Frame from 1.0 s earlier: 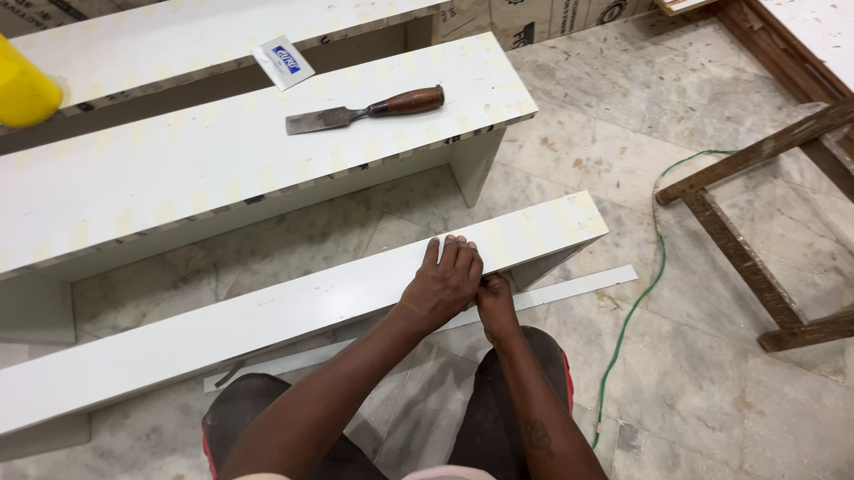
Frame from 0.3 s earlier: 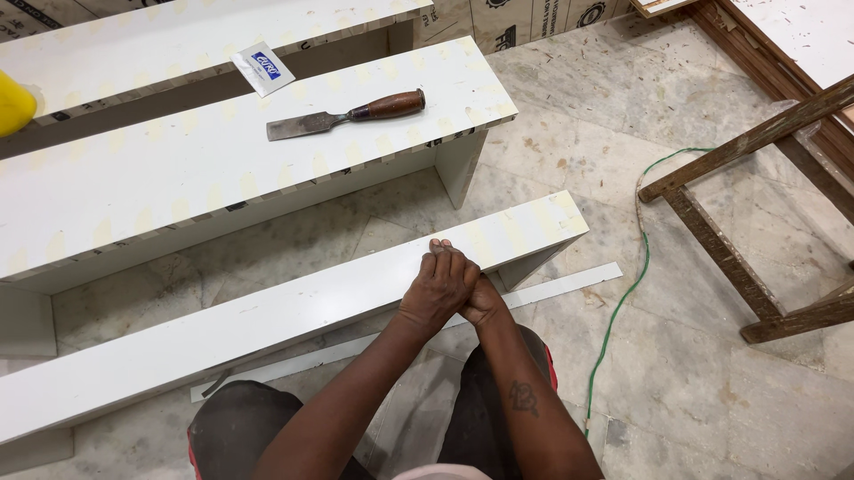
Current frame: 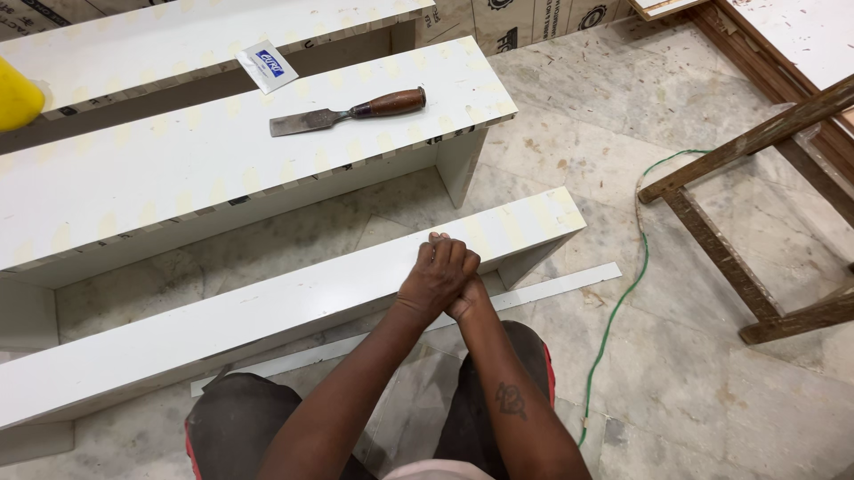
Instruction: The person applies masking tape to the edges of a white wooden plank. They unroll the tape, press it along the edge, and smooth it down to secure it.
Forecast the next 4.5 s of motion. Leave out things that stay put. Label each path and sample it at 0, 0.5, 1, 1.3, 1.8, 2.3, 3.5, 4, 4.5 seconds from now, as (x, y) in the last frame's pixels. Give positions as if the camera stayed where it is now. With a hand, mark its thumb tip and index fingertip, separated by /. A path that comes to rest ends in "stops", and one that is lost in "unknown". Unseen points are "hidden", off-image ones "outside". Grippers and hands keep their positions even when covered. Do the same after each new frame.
roll of cream masking tape: hidden (459, 285) (453, 343) (438, 334) (424, 349) (430, 324) stops
left hand: (458, 266)/(458, 255) (449, 294)/(450, 247) (453, 322)/(443, 301) (438, 324)/(428, 309) (405, 255)/(397, 259) (408, 215)/(400, 218) (400, 206)/(392, 213) stops
right hand: (455, 248)/(439, 247) (480, 260)/(460, 247) (445, 342)/(450, 306) (429, 342)/(437, 296) (421, 329)/(428, 307) (427, 300)/(433, 287) (425, 298)/(428, 291) stops

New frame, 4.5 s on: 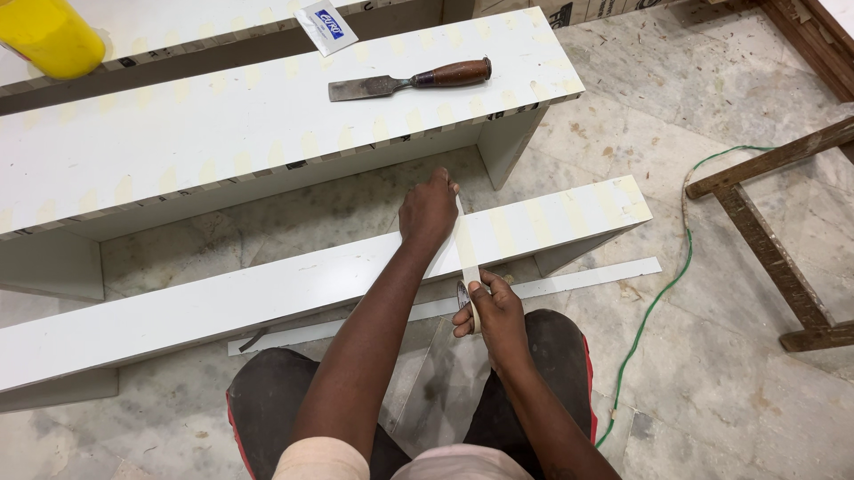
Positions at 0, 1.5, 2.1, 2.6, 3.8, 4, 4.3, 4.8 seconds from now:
roll of cream masking tape: (471, 305) (458, 292) (465, 293) hidden (477, 275) (478, 280) (449, 323) (438, 335)
left hand: (456, 187)/(446, 189) (475, 267)/(452, 218) (464, 268)/(468, 234) (468, 258)/(467, 251) (475, 280)/(463, 238) (479, 278)/(462, 232) (457, 259)/(439, 216) (385, 233)/(369, 202)
right hand: (474, 282)/(471, 272) (464, 267)/(459, 271) (466, 271)/(457, 270) (462, 252)/(456, 250) (511, 257)/(474, 242) (492, 247)/(471, 239) (447, 309)/(442, 295) (440, 324)/(432, 299)

